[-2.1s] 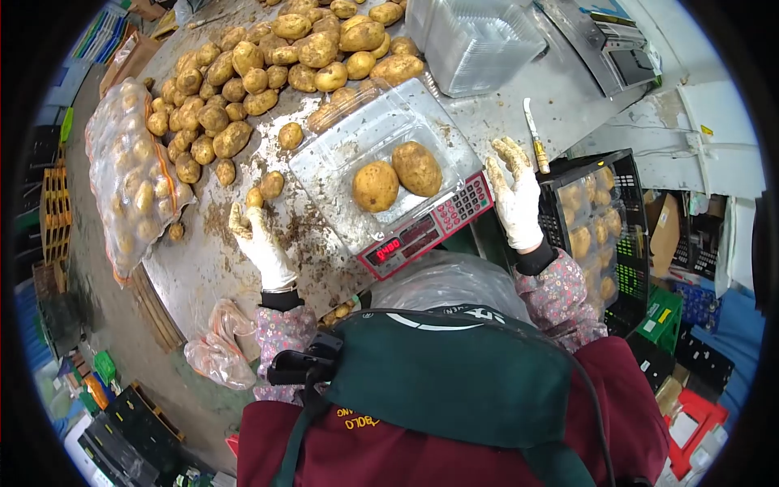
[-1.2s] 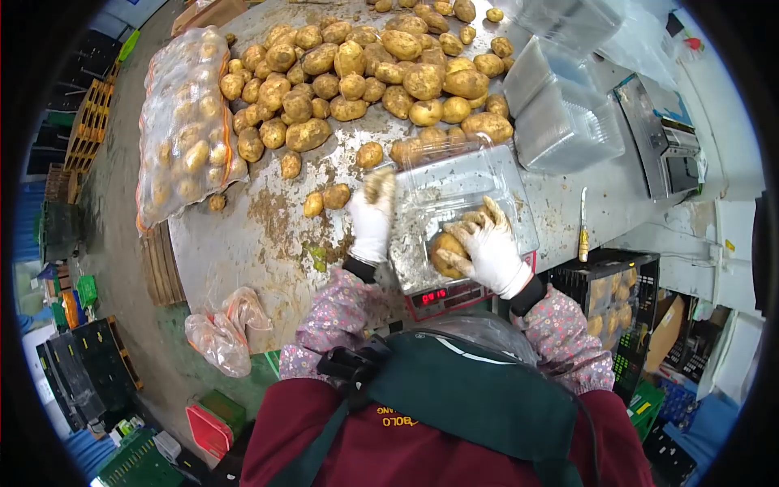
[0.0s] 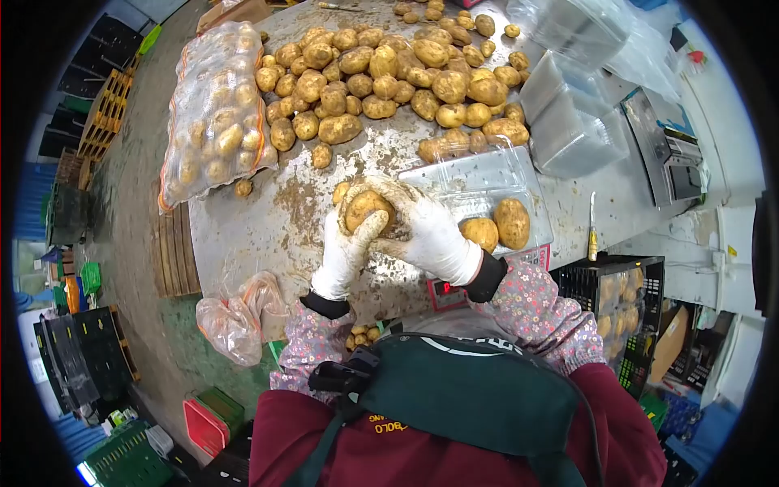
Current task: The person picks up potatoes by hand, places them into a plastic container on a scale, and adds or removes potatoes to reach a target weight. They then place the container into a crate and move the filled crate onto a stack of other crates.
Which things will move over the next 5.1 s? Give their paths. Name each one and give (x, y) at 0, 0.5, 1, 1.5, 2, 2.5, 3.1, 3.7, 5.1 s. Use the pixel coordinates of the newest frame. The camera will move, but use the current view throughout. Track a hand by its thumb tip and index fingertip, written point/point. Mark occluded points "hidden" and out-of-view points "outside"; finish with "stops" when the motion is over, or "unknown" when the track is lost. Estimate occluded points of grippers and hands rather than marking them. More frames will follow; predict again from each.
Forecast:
clear plastic clamshell container: (484, 207) (484, 207) (484, 207) (484, 207) (484, 207) (484, 207) (484, 207) (481, 227) (621, 311)
round golden potato: (478, 235) (478, 235) (478, 235) (478, 235) (478, 235) (478, 235) (478, 235) (479, 244) (619, 332)
oval muddy potato: (511, 224) (511, 224) (511, 224) (511, 224) (511, 224) (511, 224) (511, 224) (509, 225) (639, 306)
small round brown potato: (366, 212) (388, 235) (429, 228) (435, 234) (528, 207) (481, 208) (477, 217) (463, 211) (631, 292)
left hand: (379, 213)/(379, 191) (362, 203)/(386, 196) (417, 218)/(423, 205) (417, 217)/(430, 212) (428, 208)/(431, 193) (464, 235)/(464, 219) (430, 156)/(457, 154) (446, 263)/(441, 250) (631, 180)/(634, 165)
right hand: (375, 243)/(376, 184) (387, 262)/(393, 206) (423, 255)/(440, 205) (429, 264)/(447, 211) (524, 206)/(529, 191) (473, 216)/(494, 193) (486, 239)/(483, 209) (534, 255)/(530, 250) (635, 333)/(635, 322)

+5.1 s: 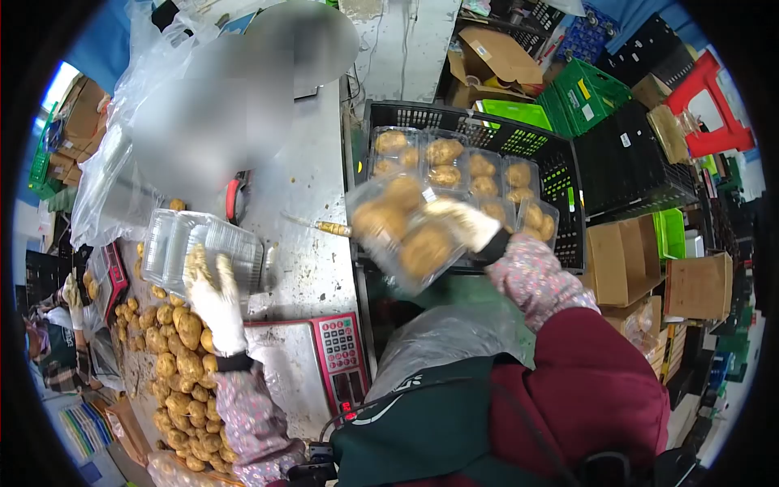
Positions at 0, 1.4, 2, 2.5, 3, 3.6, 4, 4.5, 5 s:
large dark muddy potato: (190, 366) (190, 366) (197, 413) (232, 440) (252, 456) (295, 409) (291, 403) (283, 416) (284, 415)
smooth round yellow potato: (213, 365) (213, 365) (213, 365) (213, 365) (213, 365) (198, 386) (194, 397) (251, 441) (245, 452)
left hand: (219, 263)/(205, 251) (303, 416)/(278, 413) (233, 442)/(216, 455) (235, 443)/(216, 459) (244, 461)/(232, 466) (299, 428)/(260, 422) (289, 415)/(262, 414) (270, 427)/(247, 432) (247, 446)/(252, 424)
right hand: (436, 216)/(419, 214) (195, 379)/(176, 367) (177, 423)/(185, 417) (218, 428)/(223, 428) (227, 442)/(221, 432) (194, 388)/(194, 379) (179, 379)/(191, 385) (248, 403)/(235, 401) (268, 359)/(267, 357)

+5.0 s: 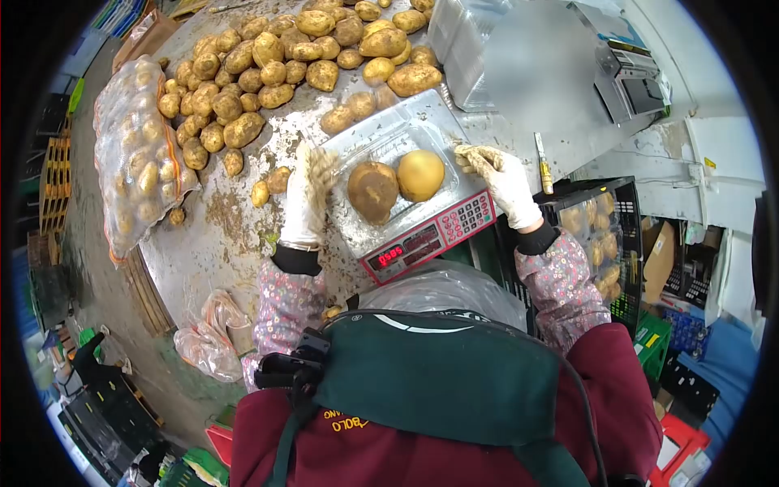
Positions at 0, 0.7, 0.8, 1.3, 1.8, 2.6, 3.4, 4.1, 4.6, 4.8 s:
clear plastic clamshell container: (389, 173) (396, 181) (393, 172) (386, 169) (386, 169) (394, 177) (412, 157) (618, 269) hidden hidden
large dark muddy potato: (372, 191) (372, 191) (372, 191) (367, 190) (373, 180) (374, 183) (378, 152) (634, 260) hidden hidden
smooth round yellow potato: (420, 175) (420, 175) (420, 175) (420, 175) (420, 175) (420, 175) (486, 155) (641, 285) hidden hidden
clear plastic clamshell container: hidden hidden hidden hidden hidden hidden hidden hidden (542, 65) (559, 42)
left hand: (300, 153)/(323, 149) (349, 229)/(346, 220) (337, 225)/(332, 212) (354, 215)/(346, 198) (353, 213)/(345, 192) (358, 207)/(335, 182) (340, 189)/(341, 168) (544, 82)/(546, 63) (512, 50)/(507, 46) (522, 77)/(530, 66)
right hand: (472, 156)/(461, 151) (466, 175)/(459, 168) (465, 166)/(464, 156) (354, 200)/(377, 179) (377, 211)/(372, 163) (464, 170)/(454, 170) (459, 205)/(450, 198) (627, 285)/(622, 275) (610, 328)/(610, 328) (622, 322)/(619, 327)

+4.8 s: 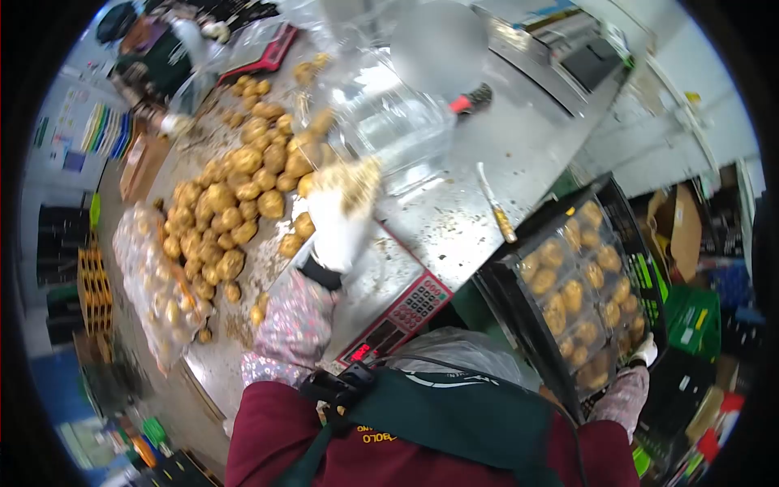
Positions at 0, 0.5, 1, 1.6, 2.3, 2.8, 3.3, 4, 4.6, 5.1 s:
clear plastic clamshell container: (371, 128) (334, 284) (316, 289) stops
large oblong brown potato: (303, 159) (303, 159) (291, 165) (239, 300) (242, 311) (237, 314) (328, 311) (323, 310) stops
round yellow potato: (310, 187) (310, 187) (310, 187) (310, 187) (310, 187) (310, 187) (308, 189) (349, 298) stops
small oval yellow potato: hidden (321, 159) (321, 159) (321, 159) (321, 159) (321, 159) (321, 159) (321, 159) (311, 154) (327, 182)
left hand: (370, 181)/(371, 165) (364, 345)/(357, 333) (286, 326)/(273, 312) (215, 313)/(226, 282) (250, 315)/(214, 304) (245, 315)/(207, 308) (327, 315)/(308, 296) (309, 302)/(298, 287) (265, 375)/(258, 367) (256, 298)/(272, 285)
right hand: (649, 330)/(649, 335) (379, 203)/(363, 168) (288, 186)/(287, 153) (276, 223)/(252, 179) (256, 215)/(254, 203) (231, 297)/(223, 286) (306, 201)/(301, 183) (290, 269)/(285, 252) (308, 173)/(318, 152) (314, 205)/(335, 183)

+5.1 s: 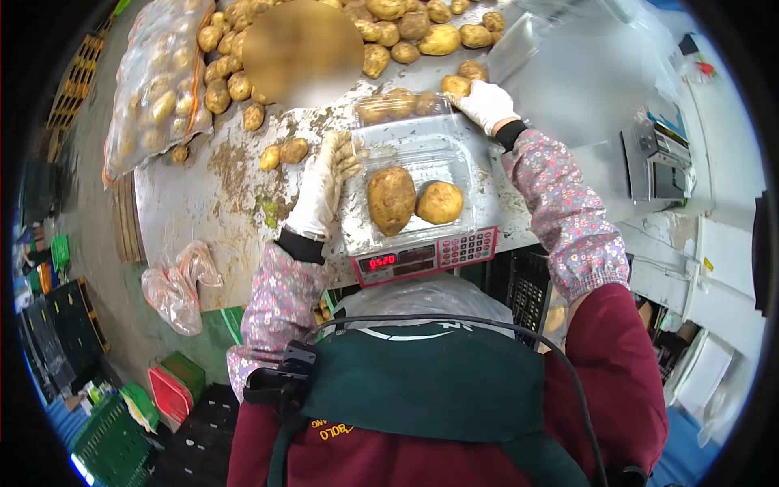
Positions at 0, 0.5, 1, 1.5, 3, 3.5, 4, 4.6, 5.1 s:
clear plastic clamshell container: (414, 183) (421, 203) (433, 194) (544, 284) hidden hidden hidden hidden hidden
large oblong brown potato: (391, 200) (391, 200) (401, 179) (548, 258) hidden hidden hidden hidden hidden
round yellow potato: (439, 202) (439, 202) (450, 208) (524, 303) hidden hidden hidden hidden hidden
large long orange-brown potato: (460, 95) (460, 95) (460, 95) (460, 95) (469, 73) (456, 48) (414, 69) (362, 103) (318, 113)
small oval yellow potato: (456, 85) (436, 89) stops
left hand: (327, 137)/(351, 136) (381, 249)/(371, 234) (370, 220)/(369, 204) (577, 221)/(577, 209) (423, 250)/(425, 232) (384, 193)/(387, 172) (386, 116)/(358, 72) (368, 123)/(346, 86) (335, 109)/(291, 72)
right hand: (447, 94)/(472, 94) (483, 222)/(476, 217) (469, 241)/(469, 235) (567, 295)/(556, 274) (457, 76)/(458, 71) (462, 39)/(451, 29) (436, 37)/(394, 42) (381, 70)/(342, 83) (336, 85)/(303, 110)

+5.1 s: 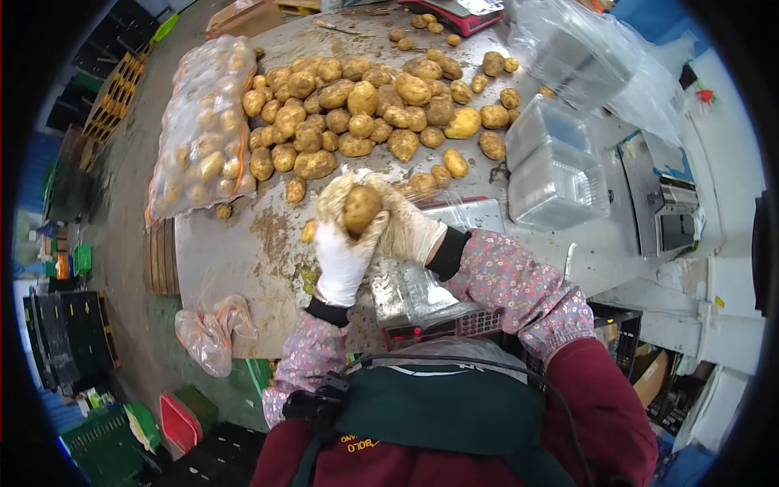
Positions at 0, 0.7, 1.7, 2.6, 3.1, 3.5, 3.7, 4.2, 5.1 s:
large long orange-brown potato: (360, 208) (431, 277) (416, 282) stops
small oval yellow potato: (455, 162) (451, 160) (459, 274) stops
oblong golden potato: (401, 193) (401, 193) (401, 193) (401, 193) (396, 188) (358, 164) (321, 210) (286, 253) (298, 255)
left hand: (377, 213)/(342, 180) (448, 285)/(449, 257) (350, 267)/(346, 248) (362, 244)/(360, 228) (329, 283)/(332, 271) (325, 261)/(328, 248) (323, 229)/(319, 209) (258, 249)/(283, 226) (294, 269)/(276, 240)
right hand: (375, 183)/(347, 202) (454, 169)/(446, 153) (401, 182)/(402, 172) (415, 162)/(416, 152) (397, 195)/(403, 184) (368, 150)/(357, 157) (332, 228)/(310, 189) (290, 252)/(281, 231) (318, 232)/(296, 255)

